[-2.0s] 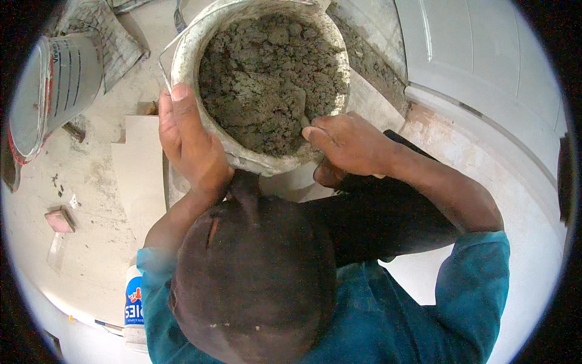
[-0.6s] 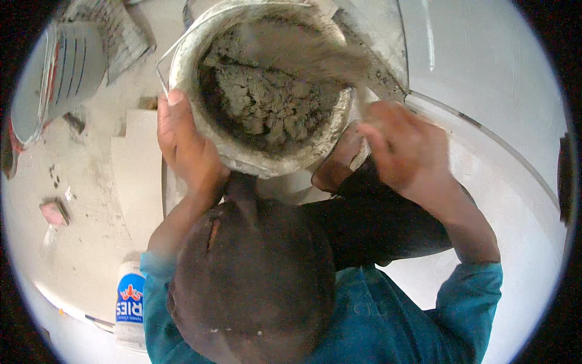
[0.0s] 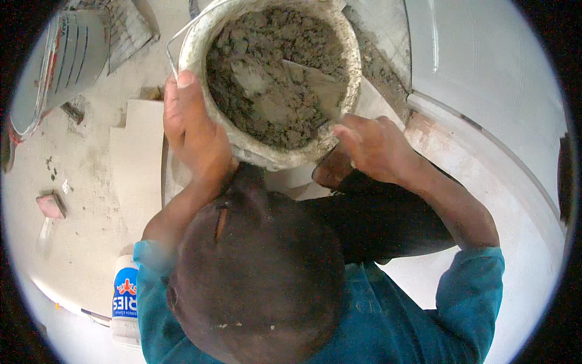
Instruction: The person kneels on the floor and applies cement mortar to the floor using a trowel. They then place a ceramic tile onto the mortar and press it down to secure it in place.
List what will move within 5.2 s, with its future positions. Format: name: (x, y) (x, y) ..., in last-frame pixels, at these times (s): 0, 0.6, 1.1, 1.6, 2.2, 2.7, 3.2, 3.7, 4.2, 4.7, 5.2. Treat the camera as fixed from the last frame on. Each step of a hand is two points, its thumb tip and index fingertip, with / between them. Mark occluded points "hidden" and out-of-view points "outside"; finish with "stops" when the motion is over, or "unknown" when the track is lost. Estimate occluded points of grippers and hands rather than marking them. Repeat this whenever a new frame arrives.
steel trowel with wooden handle: (318, 91) (326, 96) (402, 88) (378, 48) (386, 72) (378, 67) (368, 57) (385, 74) (386, 82) (379, 105) (394, 105)
white mortar bucket with wire handle: (270, 80) (276, 73) (312, 86) stops
left hand: (181, 76)/(201, 64) (165, 89)/(177, 76) outside outside outside (313, 9)/(303, 6) (312, 14)/(300, 10) (333, 31)/(325, 26) outside outside outside
right hand: (343, 133)/(348, 136) (378, 118)/(380, 121) (429, 113)/(426, 121) (386, 74)/(391, 69) (391, 98)/(388, 99) (393, 90)/(388, 92) (386, 75)/(382, 75) (401, 94)/(393, 90) (391, 103)/(384, 103) (380, 122)/(372, 125) (380, 132)/(389, 123)

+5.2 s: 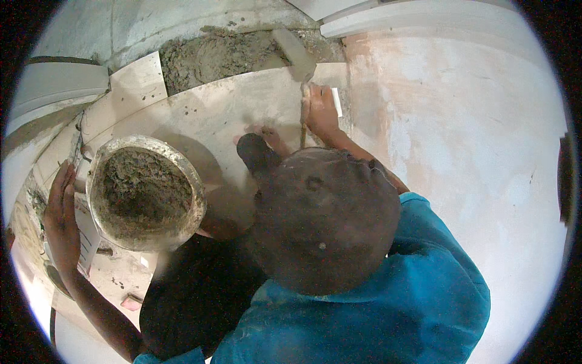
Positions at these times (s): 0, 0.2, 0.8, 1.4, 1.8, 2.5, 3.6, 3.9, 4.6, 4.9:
steel trowel with wooden handle: (300, 64) (296, 83) (227, 67) (281, 52) (319, 48) (119, 143) (192, 177) (147, 158) (177, 171) (172, 175)
white mortar bucket with wire handle: (145, 193) (145, 193) (145, 193) (145, 193) (145, 193) (132, 207) (130, 200) (132, 207) (129, 207) (127, 207)
left hand: (66, 189)/(64, 167) (64, 193)/(61, 171) (67, 212)/(63, 196) (68, 212)/(64, 197) (63, 220)/(59, 204) (99, 224)/(108, 198) (96, 215)/(105, 193) (95, 220)/(103, 196) stops
right hand: (308, 101)/(311, 84) (307, 123)/(309, 106) (262, 72)/(264, 63) (309, 54)/(313, 44) (351, 60)/(354, 50) (161, 137)/(157, 115) (200, 184)/(206, 173) (189, 188)/(197, 168) (197, 185)/(212, 171) (196, 182)/(214, 168)

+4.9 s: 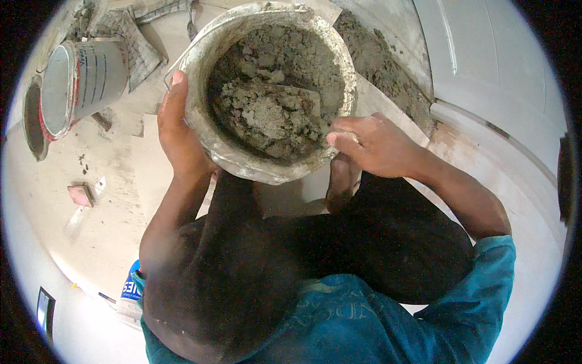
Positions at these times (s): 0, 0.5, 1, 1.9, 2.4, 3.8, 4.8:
steel trowel with wooden handle: (300, 111) (382, 117) (415, 87) (410, 75) (425, 75) (347, 53) (285, 80)
white mortar bucket with wire handle: (268, 93) (234, 97) (218, 99) (228, 102) (224, 103) (262, 91) (256, 93)
left hand: (173, 72)/(201, 62) (139, 96)/(155, 81) (129, 96)/(139, 84) (141, 98)/(153, 85) (138, 101)/(148, 89) (169, 65)/(199, 51) (172, 51)/(196, 41)
right hand: (334, 140)/(342, 141) (415, 143)/(414, 146) (422, 116)/(429, 112) (412, 90)/(416, 84) (429, 102)/(428, 100) (389, 97)/(395, 81) (346, 111)/(346, 92)

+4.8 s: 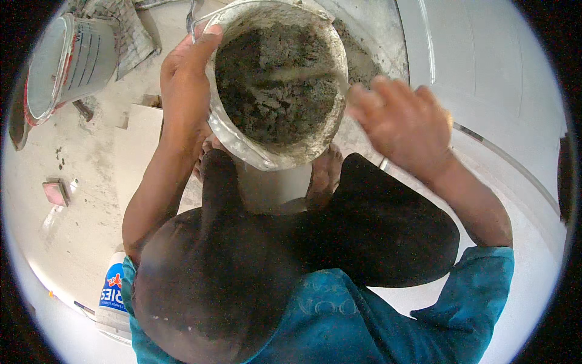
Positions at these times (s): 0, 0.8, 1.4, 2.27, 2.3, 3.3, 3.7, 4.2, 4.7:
steel trowel with wooden handle: (309, 75) (309, 75) (314, 108) (338, 85) (329, 93) (327, 106) (319, 77) (341, 88) (317, 83)
white mortar bucket with wire handle: (276, 84) (282, 88) (282, 84) (286, 98) (286, 94) (298, 93) stops
left hand: (216, 25)/(233, 24) (219, 39)/(234, 35) (223, 36)/(237, 36) (220, 43)/(235, 44) (223, 42)/(237, 43) (243, 55)/(232, 48) (228, 49)/(232, 51) (229, 48)/(232, 51) (239, 49)/(240, 46)
right hand: (360, 106)/(361, 90) (354, 120)/(361, 104) (339, 119)/(341, 112) (365, 111)/(371, 108) (360, 115)/(367, 113) (358, 118)/(363, 114) (363, 118)/(368, 103) (374, 103)/(378, 100) (363, 127)/(362, 120)

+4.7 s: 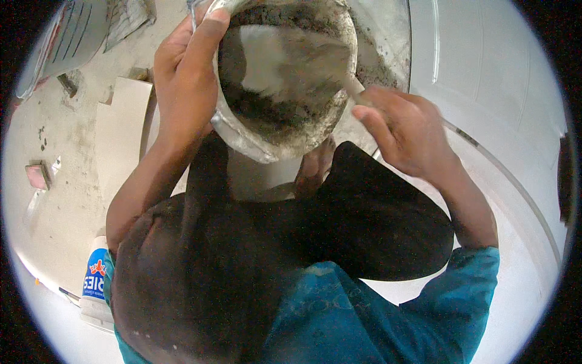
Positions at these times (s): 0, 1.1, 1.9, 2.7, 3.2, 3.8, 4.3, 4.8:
steel trowel with wooden handle: (309, 64) (312, 99) (396, 110) (362, 113) (376, 108) (372, 63) (360, 63) (369, 79)
white mortar bucket with wire handle: (284, 75) (257, 66) (176, 75) (186, 73) (198, 73) (200, 73) (201, 78) (196, 78)
left hand: (217, 15)/(223, 13) (175, 27)/(185, 21) (101, 61)/(113, 55) (111, 55)/(127, 49) (120, 55)/(133, 49) (121, 56)/(133, 50) (121, 57)/(136, 50) (119, 61)/(135, 52)
right hand: (357, 120)/(357, 111) (354, 119)/(357, 119) (399, 135)/(405, 135) (357, 135)/(350, 137) (377, 122)/(365, 128) (371, 87)/(366, 86) (347, 86)/(348, 86) (358, 99)/(356, 102)

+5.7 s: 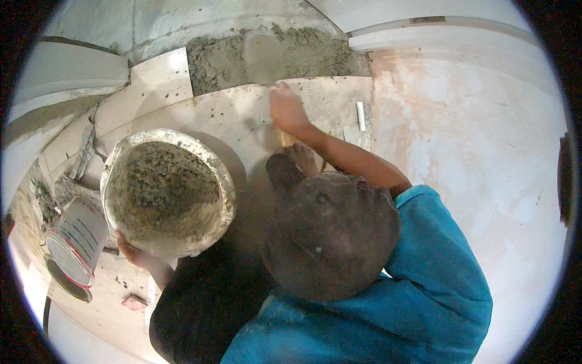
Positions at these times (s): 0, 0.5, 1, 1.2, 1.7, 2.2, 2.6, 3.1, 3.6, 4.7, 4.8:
steel trowel with wooden handle: (268, 66) (245, 64) (320, 59) (304, 60) (310, 55) (229, 52) (205, 21) (275, 50) (278, 37) (186, 152) (184, 163)
white mortar bucket with wire handle: (168, 193) (169, 189) (166, 189) (166, 186) (165, 190) (165, 190) (165, 190) (165, 190) (165, 190) (166, 179) (163, 180)
left hand: (115, 238)/(119, 222) (115, 234)/(120, 218) (115, 231)/(119, 212) (115, 230)/(119, 213) (111, 232)/(88, 211) (246, 144)/(240, 128) (234, 111)/(225, 101) (300, 131)/(285, 109) (102, 250)/(96, 235) (115, 205)/(124, 175) (114, 208)/(122, 178)
right hand: (268, 100)/(270, 93) (249, 95)/(261, 86) (329, 85)/(334, 87) (305, 96)/(309, 83) (291, 85)/(290, 77) (331, 75)/(301, 82) (302, 78)/(282, 86) (278, 105)/(275, 93) (316, 71)/(320, 51) (214, 166)/(217, 145) (213, 170)/(217, 146)

